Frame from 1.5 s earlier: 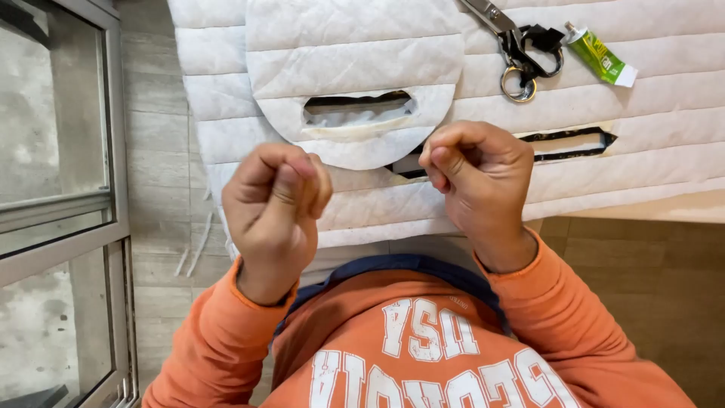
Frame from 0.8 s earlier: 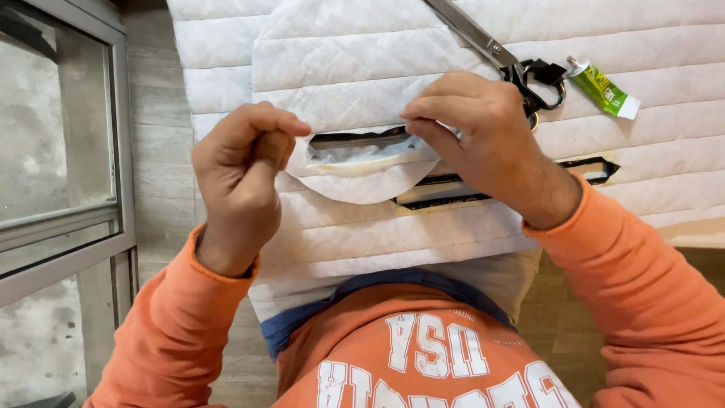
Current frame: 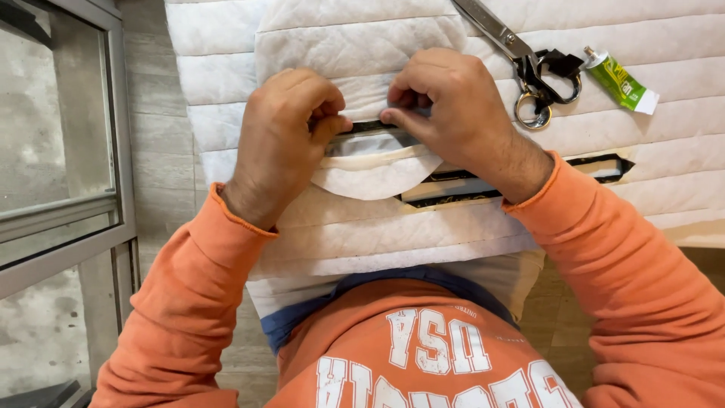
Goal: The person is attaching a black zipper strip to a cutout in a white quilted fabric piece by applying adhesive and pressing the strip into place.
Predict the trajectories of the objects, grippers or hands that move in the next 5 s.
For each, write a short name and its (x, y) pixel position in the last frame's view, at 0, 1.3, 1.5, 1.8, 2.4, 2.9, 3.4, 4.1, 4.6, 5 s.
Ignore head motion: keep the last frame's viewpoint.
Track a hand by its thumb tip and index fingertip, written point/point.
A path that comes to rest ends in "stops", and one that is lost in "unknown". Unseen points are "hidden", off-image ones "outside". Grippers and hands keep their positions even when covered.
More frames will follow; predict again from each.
round white quilted fabric piece with slot: (360, 88) (361, 87) (361, 87) (361, 87) (361, 87) (361, 87) (293, 103) (263, 120) (278, 111) (282, 105)
green glue tube: (621, 83) (621, 83) (621, 83) (621, 83) (621, 83) (611, 80) (651, 100) (479, 124) (523, 116) (536, 134)
left hand: (349, 118)/(333, 113) (341, 199)/(350, 140) (343, 201)/(349, 148) (345, 214)/(352, 163) (293, 200)/(301, 136) (300, 47)/outside (171, 100)/(164, 78) (345, 261)/(345, 239) (393, 253)/(357, 155) (347, 147)/(381, 100)
right hand: (380, 114)/(397, 103) (423, 218)/(396, 121) (415, 226)/(383, 139) (454, 226)/(415, 150) (444, 210)/(430, 137) (594, 91)/(627, 52) (636, 110)/(670, 91) (466, 143)/(481, 120) (521, 118)/(512, 109) (537, 140)/(525, 129)

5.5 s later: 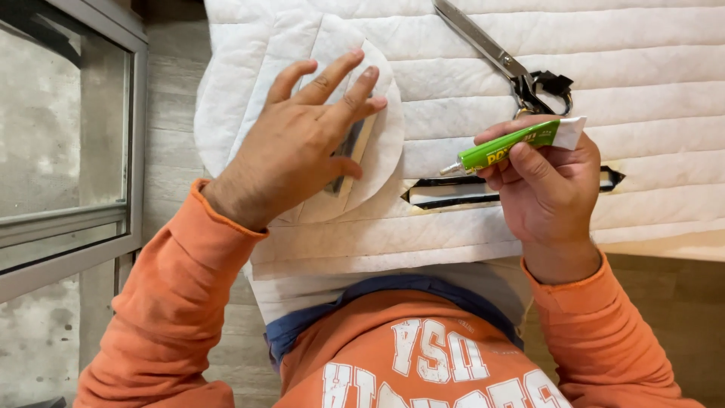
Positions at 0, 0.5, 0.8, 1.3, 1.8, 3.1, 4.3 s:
round white quilted fabric piece with slot: (299, 117) (290, 119) (290, 119) (276, 131) (272, 137) (267, 138) (277, 129)
green glue tube: (517, 144) (476, 158) (414, 182) (364, 207) (355, 211) (369, 193) (369, 169)
left hand: (352, 171)/(372, 75) (331, 165)/(319, 67) (350, 238)/(347, 225) (340, 229)/(343, 228) (337, 230)/(339, 229) (330, 241)/(340, 232) (342, 226)/(342, 226)
right hand: (517, 143)/(499, 137) (478, 161)/(462, 148) (402, 182)/(404, 169) (358, 209)/(357, 194) (353, 210)/(352, 197) (367, 190)/(369, 178) (357, 169)/(356, 154)

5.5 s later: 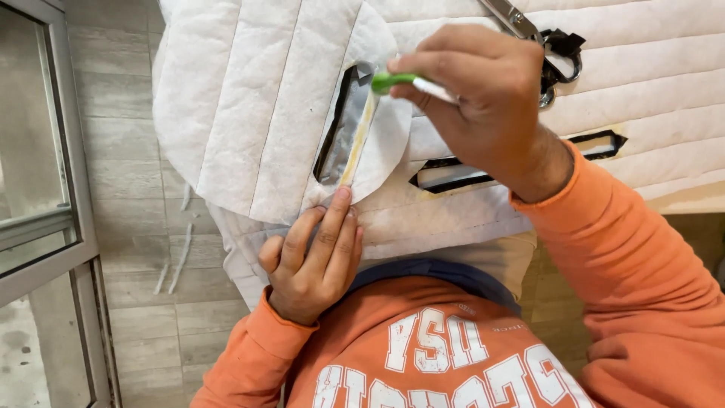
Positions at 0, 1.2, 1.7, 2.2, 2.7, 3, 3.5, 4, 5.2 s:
round white quilted fabric piece with slot: (282, 102) (293, 99) (291, 98) (309, 197) (312, 198) stops
green glue tube: (408, 83) (508, 25) (469, 29) (466, 97) (403, 114) (374, 111) (360, 121) (363, 125) (374, 150)
left hand: (355, 229)/(352, 220) (402, 246)/(400, 243) (274, 194)/(287, 206) (378, 323)/(357, 279) (325, 122)/(343, 28) (328, 120)/(319, 20) (312, 122)/(316, 24) (311, 118)/(319, 27) (319, 120)/(322, 33)
right hand: (380, 85)/(390, 69) (500, 15)/(496, 11) (451, 15)/(452, 17) (453, 91)/(445, 84) (385, 113)/(390, 94) (350, 113)/(362, 107) (340, 120)/(351, 110) (343, 123)/(352, 117) (353, 151)/(363, 141)

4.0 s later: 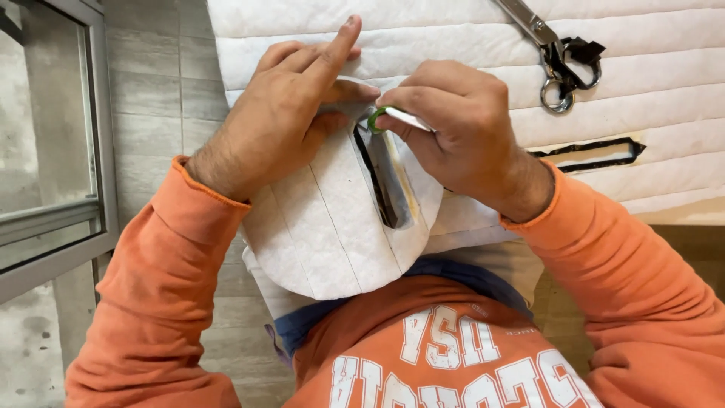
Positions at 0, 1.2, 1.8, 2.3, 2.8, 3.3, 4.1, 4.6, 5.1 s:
round white quilted fabric piece with slot: (340, 189) (340, 190) (338, 190) (340, 191) (339, 190) (339, 190) (338, 187) (338, 151) (345, 137)
green glue tube: (393, 113) (402, 137) (411, 157) (404, 146) (424, 153) (414, 168) (460, 185) (513, 153) (472, 153)
left hand: (338, 112)/(355, 24) (346, 114)/(356, 29) (346, 115)/(355, 29) (345, 116)/(355, 29) (345, 115)/(355, 28) (346, 115)/(359, 29) (346, 116)/(359, 27) (324, 77)/outside (408, 230)/(410, 203)
right hand: (374, 111)/(382, 106) (383, 137)/(392, 129) (393, 157)/(399, 148) (382, 145)/(393, 138) (407, 158)/(410, 147) (396, 171)/(401, 161) (443, 189)/(443, 171) (504, 154)/(503, 136) (464, 154)/(461, 137)

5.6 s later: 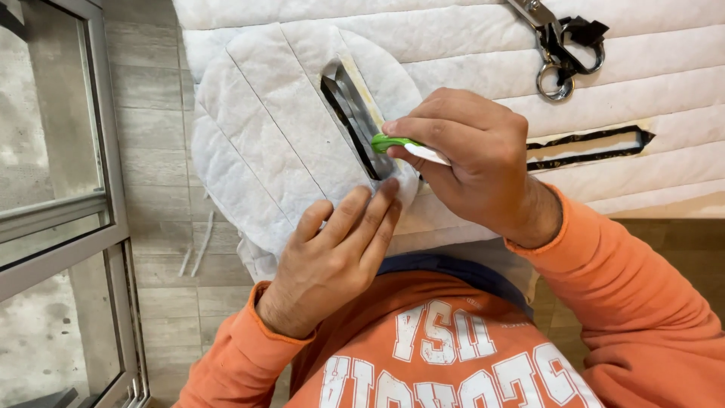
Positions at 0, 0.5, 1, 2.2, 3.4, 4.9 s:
green glue tube: (406, 145) (402, 144) (398, 136) (395, 131) (412, 156) (434, 173)
right hand: (386, 141)/(390, 131) (379, 140)/(385, 129) (374, 131)/(385, 125) (375, 124)/(378, 116) (390, 151)/(395, 141) (416, 168)/(418, 156)

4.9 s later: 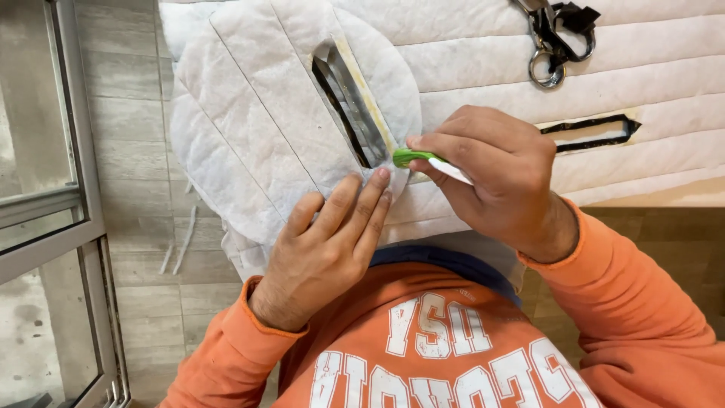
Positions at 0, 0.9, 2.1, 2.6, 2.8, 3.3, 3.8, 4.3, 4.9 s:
round white quilted fabric piece with slot: (294, 119) (310, 143) (279, 149) (323, 168) (323, 169) (318, 170) (319, 166) stops
green glue tube: (428, 161) (639, 151) (704, 106) stops
large metal scissors with black handles: (539, 11) (539, 11) outside (521, 96) (454, 160) (382, 165) (373, 163) (365, 160) (379, 164)
left hand: (377, 212)/(387, 192) (261, 58)/outside (156, 139)/(154, 149) (207, 188)/(212, 214) (182, 151)/(178, 180) (220, 121)/(214, 148) (230, 111)/(221, 136) (224, 109)/(236, 146) (235, 107)/(254, 141)
right hand: (411, 155)/(413, 142) (646, 157)/(672, 166) (523, 15)/outside (509, 121)/(509, 79) (457, 176)/(445, 141) (390, 179)/(371, 148) (389, 169)/(369, 144) (381, 163)/(358, 141) (390, 167)/(378, 148)

